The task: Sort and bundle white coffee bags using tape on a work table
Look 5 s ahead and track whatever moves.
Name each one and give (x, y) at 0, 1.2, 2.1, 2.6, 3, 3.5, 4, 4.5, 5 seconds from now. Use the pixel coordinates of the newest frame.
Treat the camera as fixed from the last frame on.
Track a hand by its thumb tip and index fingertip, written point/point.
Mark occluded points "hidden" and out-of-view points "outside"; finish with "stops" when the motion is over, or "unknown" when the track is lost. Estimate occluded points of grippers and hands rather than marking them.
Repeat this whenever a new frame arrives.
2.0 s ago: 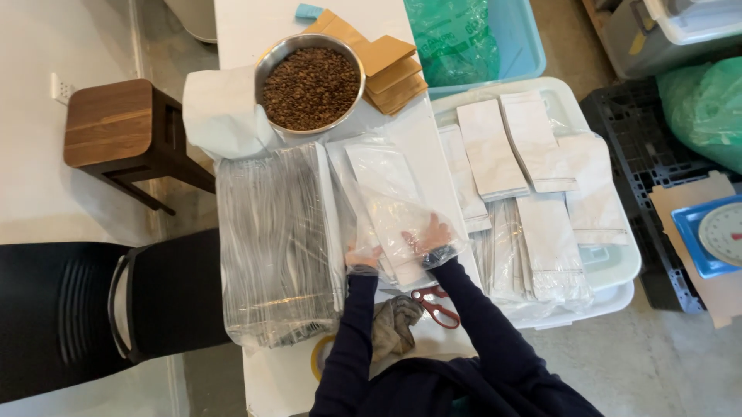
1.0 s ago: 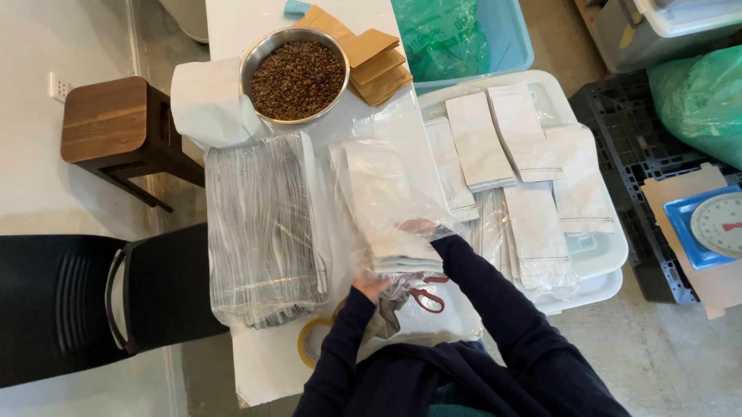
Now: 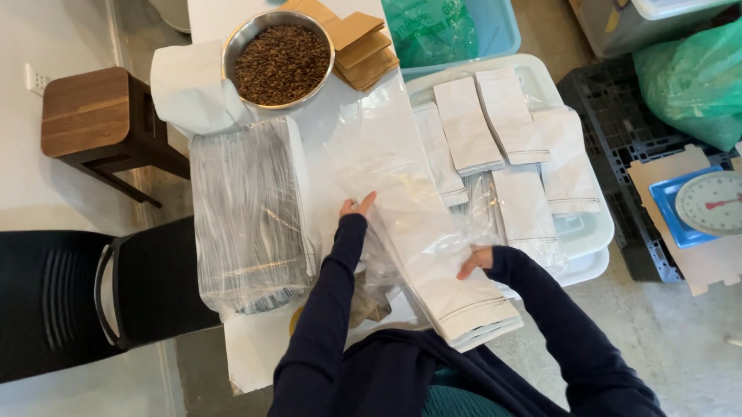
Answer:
stack of white coffee bags: (435, 264) (404, 214) (370, 233) (365, 228) (372, 237) (371, 235) (372, 234) (375, 232) (382, 234)
clear plastic bag: (388, 180) (361, 166) (372, 193) stops
red-handled scissors: hidden hidden (432, 284) (436, 281) (419, 255) (425, 257) stops
left hand: (378, 189)/(361, 194) (344, 216)/(344, 202) (389, 241)/(368, 227) (374, 252)/(353, 243) (389, 257)/(361, 232) (394, 267)/(365, 242) stops
right hand: (462, 275)/(453, 264) (424, 228)/(426, 222) (411, 273)/(421, 265) (433, 285)/(438, 279) (407, 266)/(417, 263) (391, 309)/(402, 245) (397, 304)/(405, 244) (406, 294)/(409, 248) (398, 295)/(400, 270)

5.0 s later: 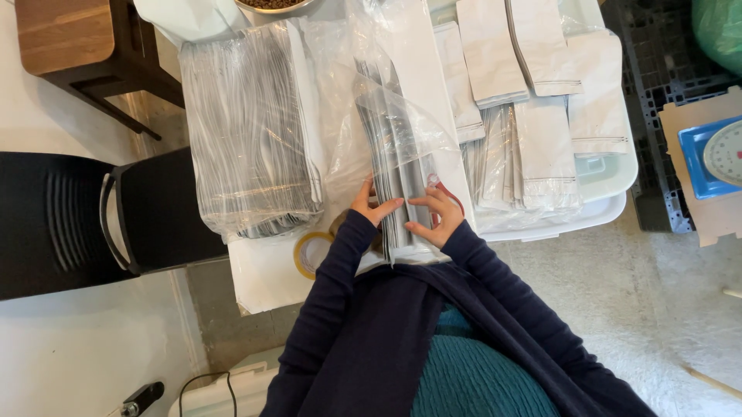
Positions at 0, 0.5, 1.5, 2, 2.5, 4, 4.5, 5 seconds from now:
right hand: (406, 227)/(410, 201) (403, 227)/(410, 199) (408, 227)/(400, 211) (401, 235)/(405, 205) (412, 227)/(410, 191) (394, 231)/(406, 215) (414, 216)/(412, 217) (388, 233)/(393, 209)

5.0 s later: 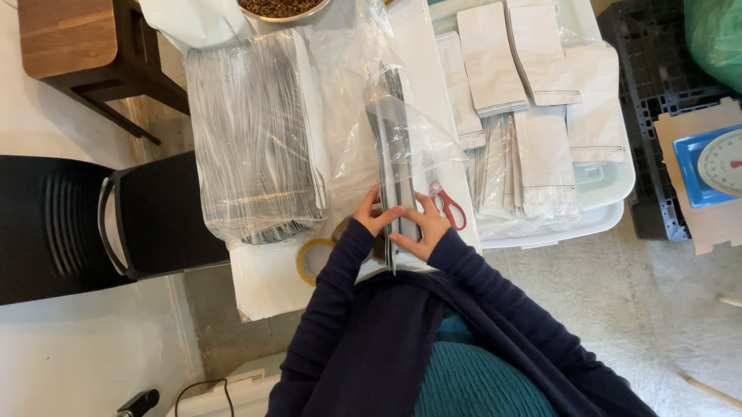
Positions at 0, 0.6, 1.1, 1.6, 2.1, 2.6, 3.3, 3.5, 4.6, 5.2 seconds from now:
right hand: (392, 239)/(396, 215) (419, 222)/(411, 216) (405, 230)/(400, 213) (408, 233)/(397, 215) (393, 245)/(397, 208) (406, 235)/(397, 190) (405, 230)/(411, 193) (403, 237)/(404, 201) (419, 236)/(411, 187) (407, 228)/(407, 198)

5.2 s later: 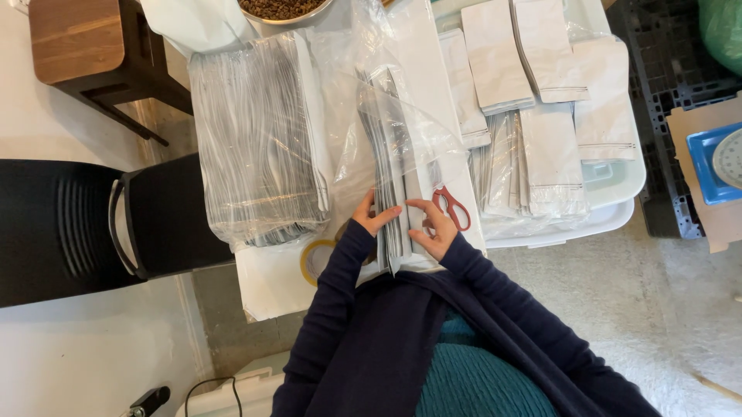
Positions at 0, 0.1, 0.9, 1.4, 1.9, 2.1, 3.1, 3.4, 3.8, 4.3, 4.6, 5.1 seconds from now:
right hand: (408, 230)/(408, 200) (399, 238)/(408, 198) (401, 236)/(408, 212) (427, 222)/(415, 195) (409, 227)/(408, 224) (417, 225)/(411, 224) (417, 222)/(414, 220) (417, 224)/(405, 203) (411, 227)/(406, 219) (397, 230)/(401, 216) (412, 221)/(411, 218) (398, 232)/(398, 218)

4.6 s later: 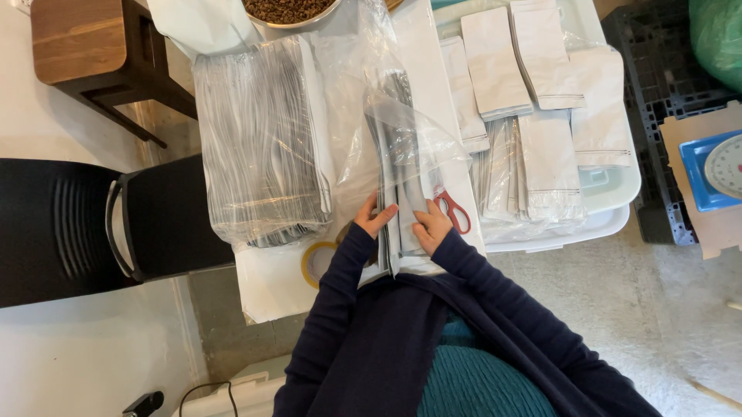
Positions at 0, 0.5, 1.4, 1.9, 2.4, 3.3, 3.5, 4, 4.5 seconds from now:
stack of white coffee bags: (399, 171) (399, 170) (400, 170) (397, 170) (399, 169) (407, 159) (416, 160) (400, 157) (400, 157)
single white coffee bag: hidden hidden hidden hidden hidden (376, 201) (396, 227) (418, 269) (489, 223)
left hand: (405, 201)/(386, 183) (402, 201)/(382, 183) (400, 200)/(383, 182) (406, 201)/(385, 184) (404, 196)/(381, 179) (383, 230)/(371, 213) (392, 250)/(378, 237) (401, 296)/(391, 296) (277, 241)/(273, 231)
right hand: (412, 223)/(411, 220) (399, 233)/(399, 220) (426, 232)/(399, 210) (421, 234)/(392, 228) (414, 228)/(411, 225) (416, 185)/(434, 170) (428, 195)/(439, 173) (430, 230)/(434, 213) (497, 223)/(508, 201)

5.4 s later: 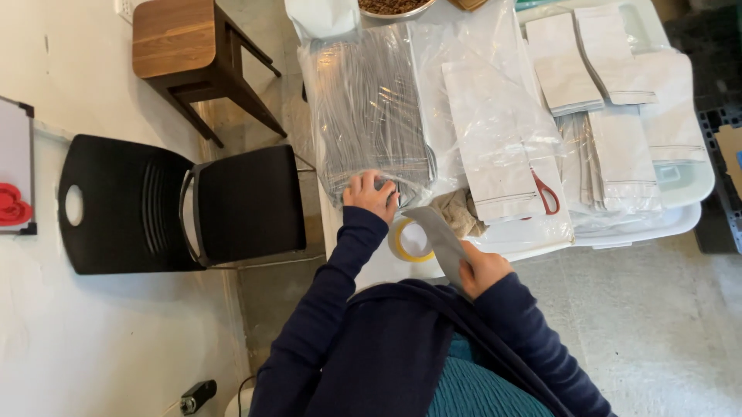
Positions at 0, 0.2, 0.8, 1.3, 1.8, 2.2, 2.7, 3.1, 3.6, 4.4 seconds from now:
single white coffee bag: (443, 246) (444, 238) (426, 236) (414, 234) (413, 233) (404, 226) (405, 232) (416, 237) (410, 227) (415, 230)
left hand: (396, 194)/(388, 193) (396, 198)/(388, 198) (399, 200)/(389, 200) (399, 201)/(389, 199) (402, 198)/(390, 198) (398, 195)/(388, 197) (383, 178)/(381, 145) (392, 159)/(387, 163) (390, 167)/(394, 163) (377, 167)/(374, 148)
right hand: (460, 266)/(462, 248) (455, 262)/(462, 245) (434, 263)/(441, 248) (422, 260)/(421, 232) (419, 263)/(419, 233) (408, 245)/(407, 216) (397, 200)/(409, 200) (399, 190)/(410, 190) (404, 182)/(410, 187) (409, 195)/(419, 188)

